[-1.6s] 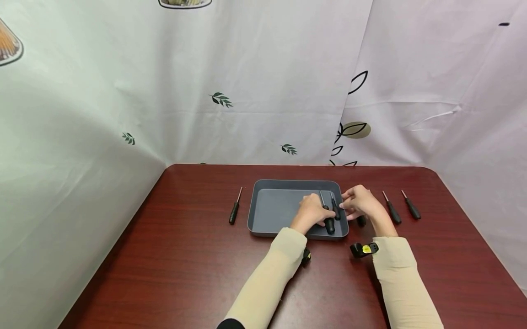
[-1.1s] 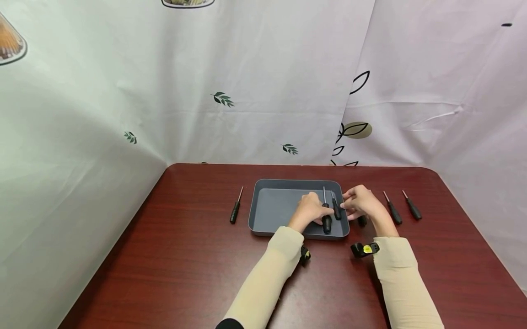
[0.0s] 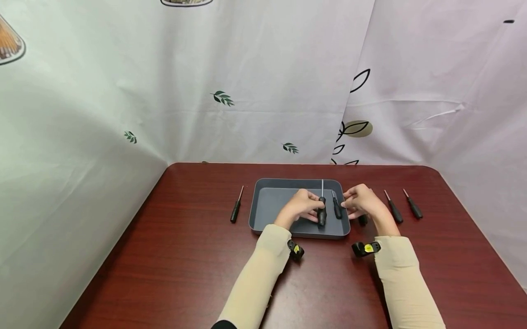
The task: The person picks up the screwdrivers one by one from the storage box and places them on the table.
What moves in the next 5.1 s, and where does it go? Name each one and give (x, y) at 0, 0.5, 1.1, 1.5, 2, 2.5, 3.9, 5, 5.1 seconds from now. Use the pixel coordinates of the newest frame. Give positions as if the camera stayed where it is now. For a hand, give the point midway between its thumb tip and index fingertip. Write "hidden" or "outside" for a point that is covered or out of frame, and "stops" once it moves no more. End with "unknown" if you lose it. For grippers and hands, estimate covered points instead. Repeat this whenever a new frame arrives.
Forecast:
large black-handled screwdriver: (322, 209) (319, 207) (315, 203) (310, 202) (302, 201) (296, 200) (271, 195) (248, 194) (246, 194)
left hand: (321, 205) (318, 203) (313, 199) (308, 198) (300, 197) (293, 196) (267, 191) (243, 189) (242, 189)

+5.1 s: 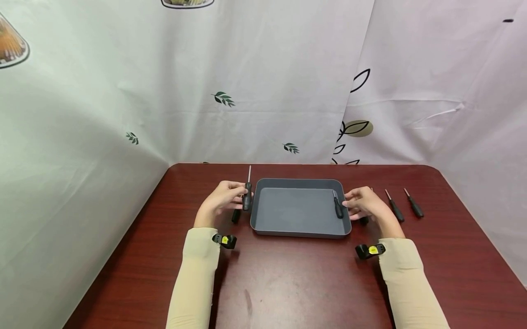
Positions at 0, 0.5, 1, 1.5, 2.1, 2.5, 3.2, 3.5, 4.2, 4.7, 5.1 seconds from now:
large black-handled screwdriver: (247, 194) (238, 199) (231, 199) (223, 199) (220, 200) (218, 201) (218, 205) stops
left hand: (243, 189) (232, 194) (225, 194) (217, 194) (214, 195) (213, 197) (213, 202) (213, 202) (211, 202) (211, 201) (214, 195)

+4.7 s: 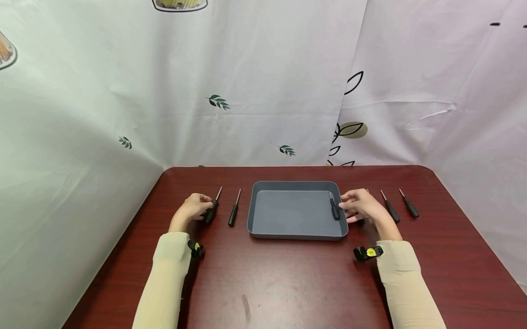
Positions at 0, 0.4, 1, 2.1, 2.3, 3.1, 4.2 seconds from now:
left hand: (206, 204) (209, 199) (226, 193) (272, 193) (277, 194) (297, 196) (313, 200)

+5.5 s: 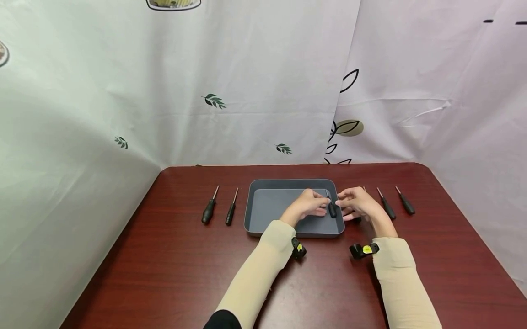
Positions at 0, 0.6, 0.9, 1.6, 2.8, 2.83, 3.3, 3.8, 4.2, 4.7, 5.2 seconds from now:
small black-handled screwdriver: (331, 206) (332, 206) (332, 206) (333, 205) (327, 203) (327, 203) (319, 202) (313, 199) (308, 200) (299, 199) (290, 198)
left hand: (326, 201) (330, 203) (333, 205) (332, 206) (327, 205) (327, 205) (319, 203) (312, 202) (306, 202) (297, 200) (287, 199)

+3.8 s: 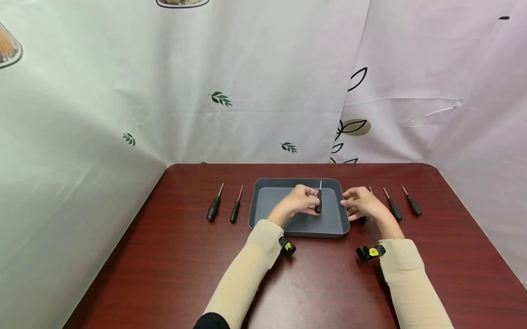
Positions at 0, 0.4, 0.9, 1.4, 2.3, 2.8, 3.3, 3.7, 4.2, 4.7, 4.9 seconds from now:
small black-handled screwdriver: (319, 198) (313, 199) (305, 198) (295, 197) (279, 195) (268, 193) (257, 193) (250, 192) (239, 194) (230, 195) (226, 194)
left hand: (318, 201) (312, 201) (302, 199) (292, 198) (276, 195) (264, 192) (252, 192) (245, 192) (234, 193) (223, 194) (220, 194)

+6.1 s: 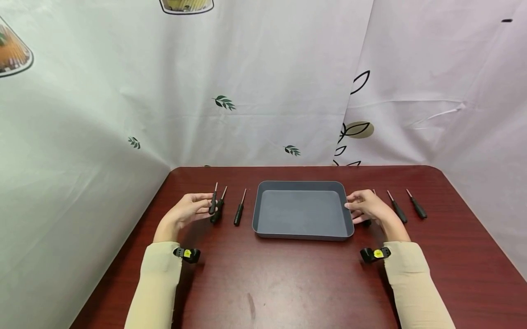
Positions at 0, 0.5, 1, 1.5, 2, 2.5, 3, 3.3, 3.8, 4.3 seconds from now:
small black-handled screwdriver: (213, 200) (210, 200) (207, 202) (204, 201) stops
left hand: (206, 200) (203, 200) (200, 202) (196, 201) stops

